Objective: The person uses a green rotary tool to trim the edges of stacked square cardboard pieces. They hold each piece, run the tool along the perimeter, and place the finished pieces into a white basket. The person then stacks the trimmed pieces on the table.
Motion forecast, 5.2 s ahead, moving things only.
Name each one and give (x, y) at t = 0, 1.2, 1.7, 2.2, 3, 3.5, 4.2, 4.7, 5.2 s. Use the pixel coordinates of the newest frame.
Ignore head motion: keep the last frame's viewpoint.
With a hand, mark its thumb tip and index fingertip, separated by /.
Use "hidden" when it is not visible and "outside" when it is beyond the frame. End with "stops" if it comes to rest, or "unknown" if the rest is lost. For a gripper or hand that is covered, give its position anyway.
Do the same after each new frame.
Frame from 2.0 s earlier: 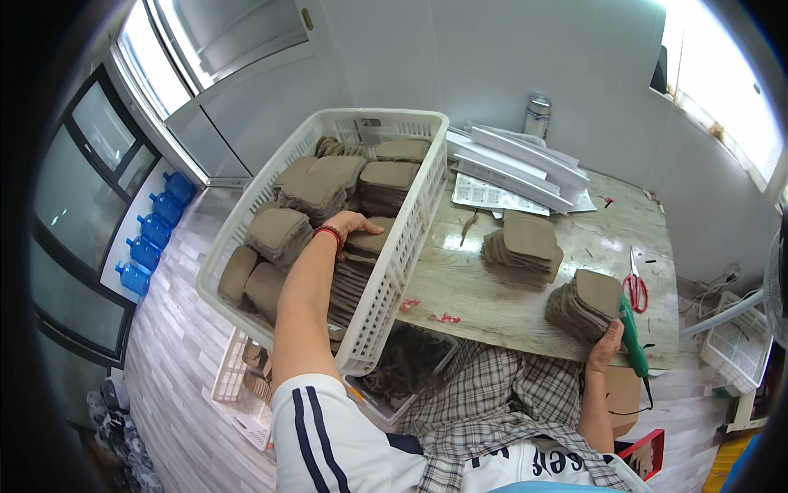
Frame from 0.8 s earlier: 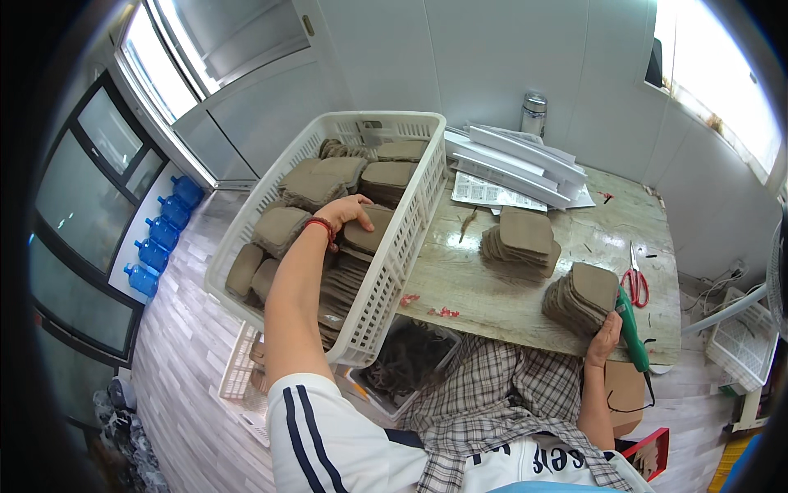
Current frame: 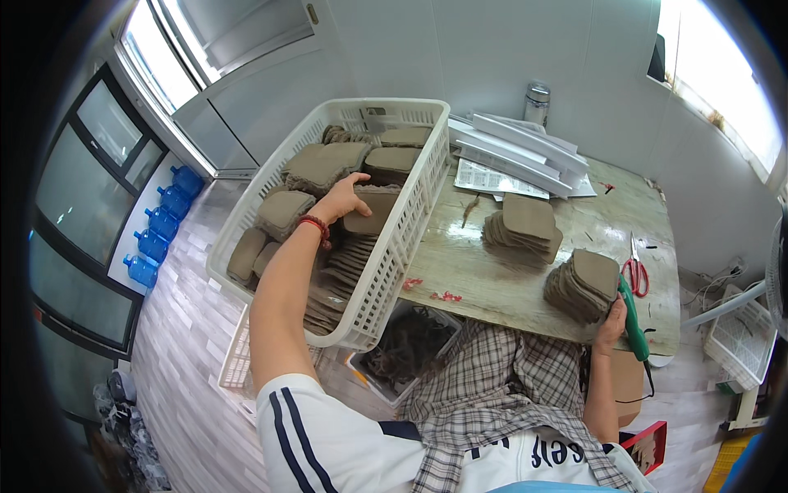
thick stack of cardboard squares: (371, 210) (491, 273) (511, 281) (513, 290) stops
stack of trimmed cardboard squares: (527, 219) (527, 219) (527, 219) (527, 220) (527, 236) (527, 242) (442, 255) (439, 248) (431, 246)
left hand: (368, 216)/(372, 178) (432, 215)/(449, 174) (374, 214)/(381, 210) (381, 220)/(381, 222) (369, 248)/(373, 243) (368, 251)/(377, 242) (371, 253)/(379, 244) stops
right hand: (622, 303)/(621, 294) (508, 276)/(508, 248) (531, 285)/(548, 256) (531, 219)/(535, 190) (536, 249)/(541, 213) (535, 250)/(540, 220) (462, 265)/(448, 234) (458, 264)/(453, 215) (449, 258)/(443, 213)

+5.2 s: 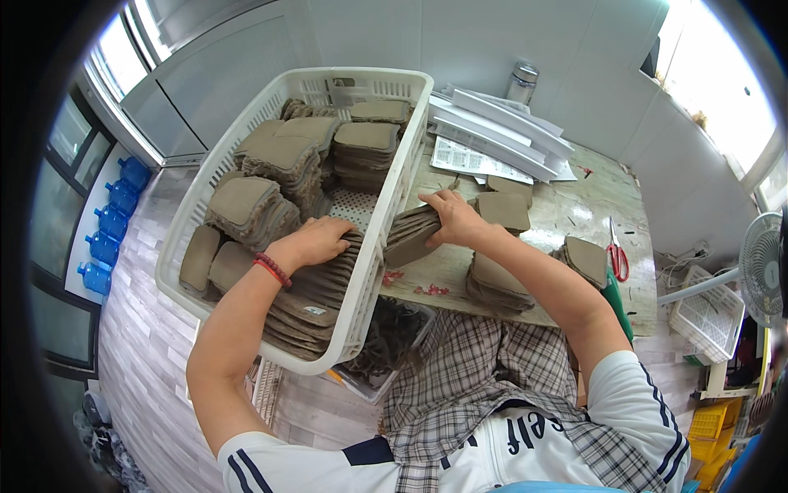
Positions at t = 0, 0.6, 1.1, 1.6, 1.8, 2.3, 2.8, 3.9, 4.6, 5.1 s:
stack of trimmed cardboard squares: (411, 234) (442, 208) (317, 195) (339, 218) (350, 219) (356, 213) stops
stack of trimmed cardboard squares: (504, 212) (504, 212) (504, 212) (504, 212) (504, 212) (504, 212) (498, 225) (339, 178) (353, 190) (356, 189)
left hand: (345, 246)/(353, 230) (349, 247)/(356, 231) (350, 249)/(357, 235) (322, 217)/(331, 185) (330, 218)/(344, 187) (333, 220)/(351, 210) (332, 227)/(356, 209) (341, 233)/(365, 210) (341, 229)/(364, 209) (332, 203)/(335, 174)
right hand: (430, 246)/(421, 196) (462, 214)/(469, 191) (349, 191)/(343, 172) (368, 238)/(357, 211) (371, 236)/(359, 214) (492, 179)/(488, 168) (495, 240)/(498, 211) (358, 173)/(350, 160) (368, 207)/(359, 180) (364, 201)/(375, 187)

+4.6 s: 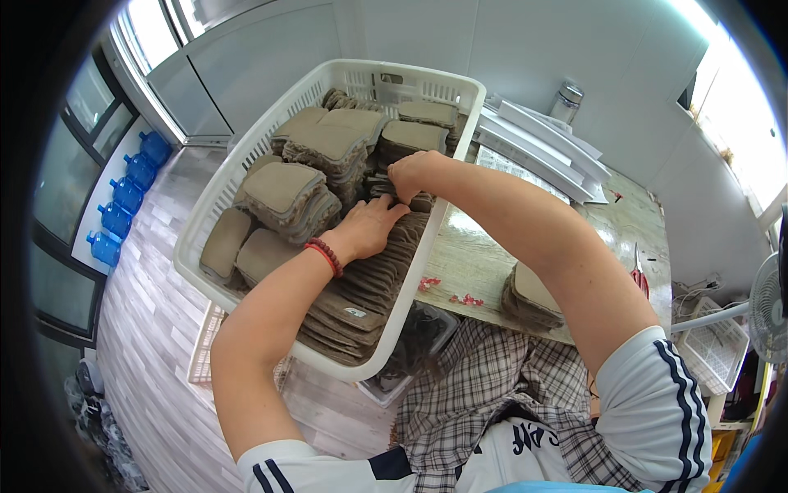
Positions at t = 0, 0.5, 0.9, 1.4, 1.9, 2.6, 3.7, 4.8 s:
thin bunch of cardboard squares: hidden hidden hidden (531, 204) (530, 201) (529, 214) (510, 238) (448, 167)
left hand: (374, 230)/(399, 211) (366, 202)/(372, 172) (366, 197)/(378, 178) (366, 221)/(391, 197) (314, 288)/(333, 256) (319, 315)/(324, 282) (323, 316)/(325, 290) (315, 316)/(325, 291)
right hand: (404, 210)/(394, 182) (401, 204)/(413, 191) (410, 135)/(410, 134) (541, 210)/(548, 204) (532, 218)/(549, 190) (538, 216)/(547, 209) (518, 246)/(529, 234) (462, 183)/(479, 157)

